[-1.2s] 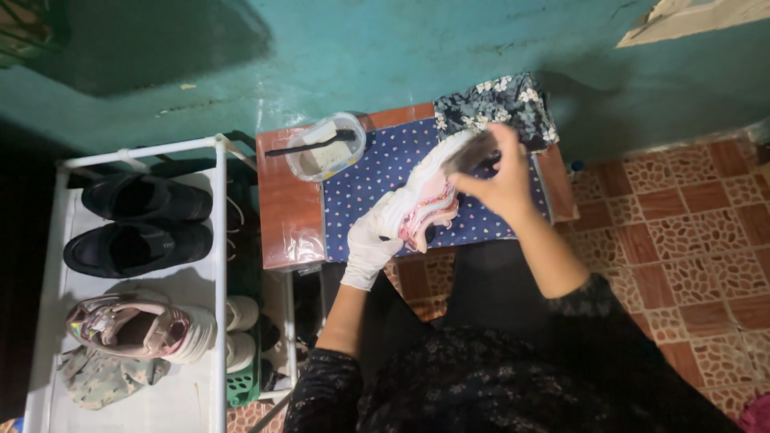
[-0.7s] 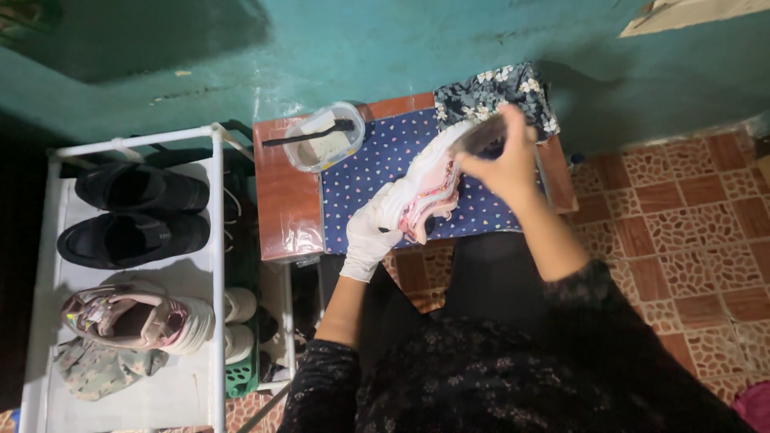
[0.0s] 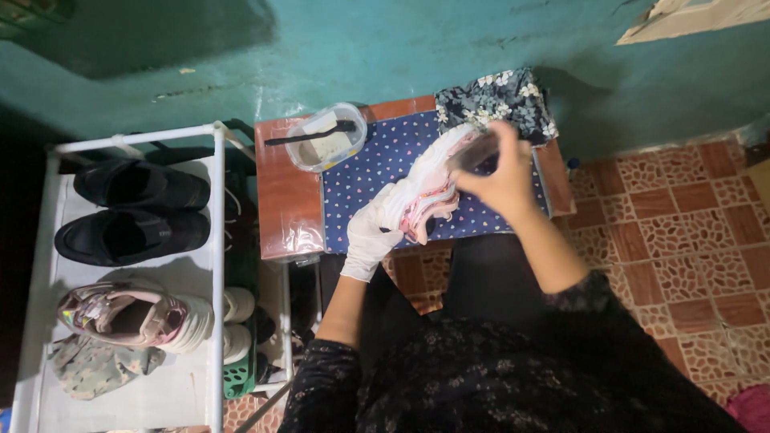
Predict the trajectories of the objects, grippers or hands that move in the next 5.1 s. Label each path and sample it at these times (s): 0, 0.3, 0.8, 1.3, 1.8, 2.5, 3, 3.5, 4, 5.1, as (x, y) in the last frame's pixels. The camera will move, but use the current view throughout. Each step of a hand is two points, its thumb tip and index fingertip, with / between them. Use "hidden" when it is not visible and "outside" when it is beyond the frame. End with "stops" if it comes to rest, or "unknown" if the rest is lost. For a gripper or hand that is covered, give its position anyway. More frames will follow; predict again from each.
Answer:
dark scrubbing brush: (474, 153) (454, 187) (454, 197) (448, 204) (440, 193) (421, 198) (414, 206) (406, 209) (421, 211) (448, 198)
right hand: (454, 179)/(494, 124) (438, 213)/(461, 156) (440, 222)/(461, 166) (430, 228)/(451, 173) (422, 213)/(449, 159) (406, 223)/(426, 168) (404, 231)/(411, 174) (393, 232)/(398, 170) (416, 235)/(415, 176) (439, 237)/(460, 164)

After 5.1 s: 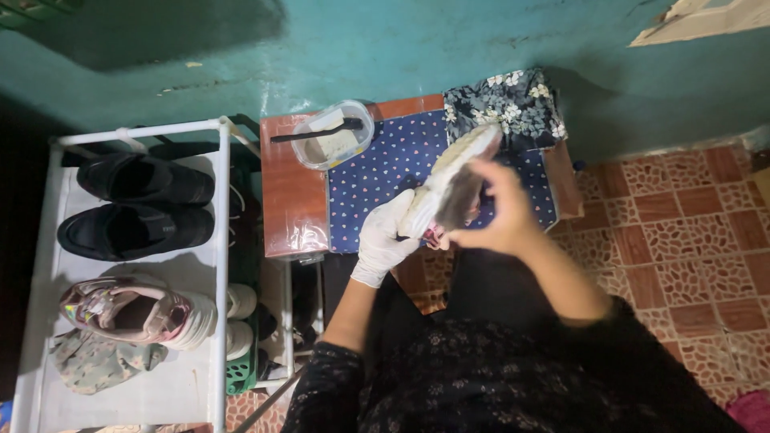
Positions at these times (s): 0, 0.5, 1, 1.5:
pink and white sneaker: (448, 183) (480, 186) (491, 196) (501, 205)
dark scrubbing brush: (461, 200) (552, 157) (495, 146) (459, 159)
left hand: (425, 235)/(414, 191) (453, 229)/(460, 205) (456, 232)/(478, 212) (470, 231)/(486, 223)
right hand: (450, 239)/(475, 165) (521, 190)/(613, 127) (510, 195)/(492, 105) (487, 183)/(426, 138)

